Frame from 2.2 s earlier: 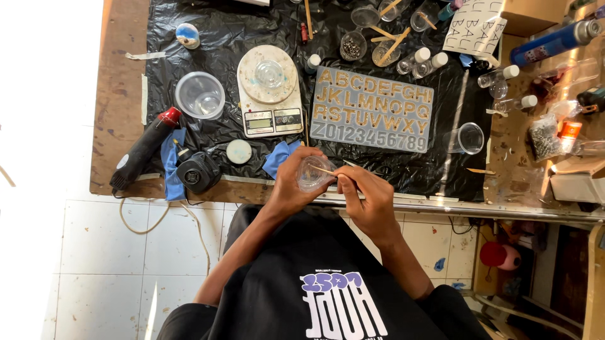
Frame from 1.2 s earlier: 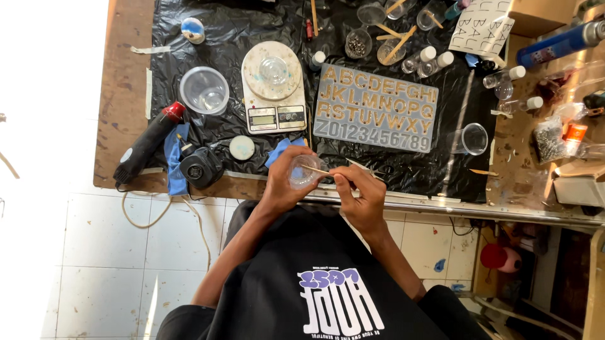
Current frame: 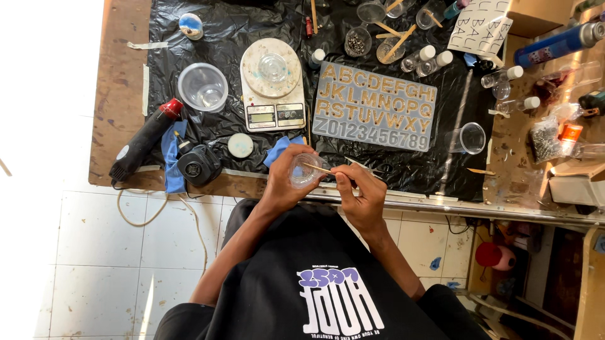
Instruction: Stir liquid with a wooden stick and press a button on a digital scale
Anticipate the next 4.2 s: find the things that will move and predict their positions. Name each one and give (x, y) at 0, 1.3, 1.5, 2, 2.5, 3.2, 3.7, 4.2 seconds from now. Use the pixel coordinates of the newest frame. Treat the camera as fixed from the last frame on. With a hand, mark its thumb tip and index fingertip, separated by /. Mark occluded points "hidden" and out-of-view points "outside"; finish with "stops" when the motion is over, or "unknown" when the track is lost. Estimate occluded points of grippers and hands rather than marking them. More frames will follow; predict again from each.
right hand: (339, 172)/(330, 171) (340, 173)/(331, 171) (341, 173)/(331, 172) (343, 173)/(335, 171) (343, 171)/(334, 171) (342, 171)/(334, 171) (353, 165)/(341, 166) (350, 163)/(341, 162)

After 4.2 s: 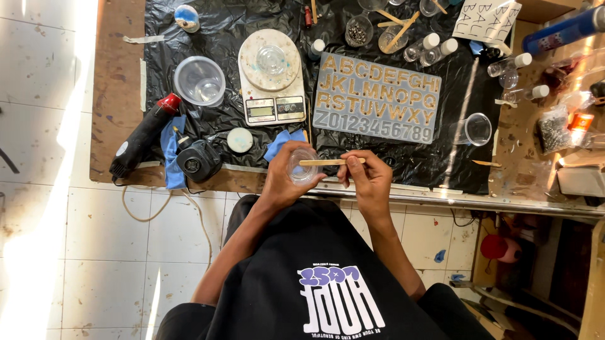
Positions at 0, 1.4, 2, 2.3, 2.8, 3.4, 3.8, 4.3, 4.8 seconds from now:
small clear plastic mixing cup: (302, 165) (291, 155) (276, 161) (277, 161) (280, 160) (278, 157) stops
flat wooden stirring stick: (332, 161) (330, 131) (328, 105) (306, 85) (297, 83) (297, 81) (295, 82) (302, 80) (320, 57)
left hand: (325, 175)/(309, 145) (307, 161)/(296, 138) (285, 170)/(279, 142) (286, 170)/(280, 144) (288, 167)/(281, 142) (288, 165)/(276, 135) stops
right hand: (350, 157)/(342, 156) (320, 157)/(322, 138) (311, 136)/(311, 109) (296, 124)/(287, 95) (294, 125)/(279, 95) (293, 121)/(278, 91) (293, 119)/(276, 94) (295, 123)/(284, 91) (303, 104)/(302, 63)

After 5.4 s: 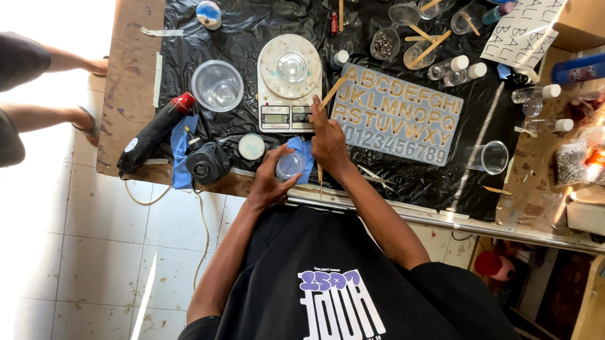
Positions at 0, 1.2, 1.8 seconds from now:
flat wooden stirring stick: (331, 93) (322, 101) (347, 123)
left hand: (300, 173)/(286, 143) (301, 173)/(288, 146) (310, 164)/(297, 138)
right hand: (321, 132)/(312, 106) (315, 135)/(307, 115) (338, 144)/(337, 131)

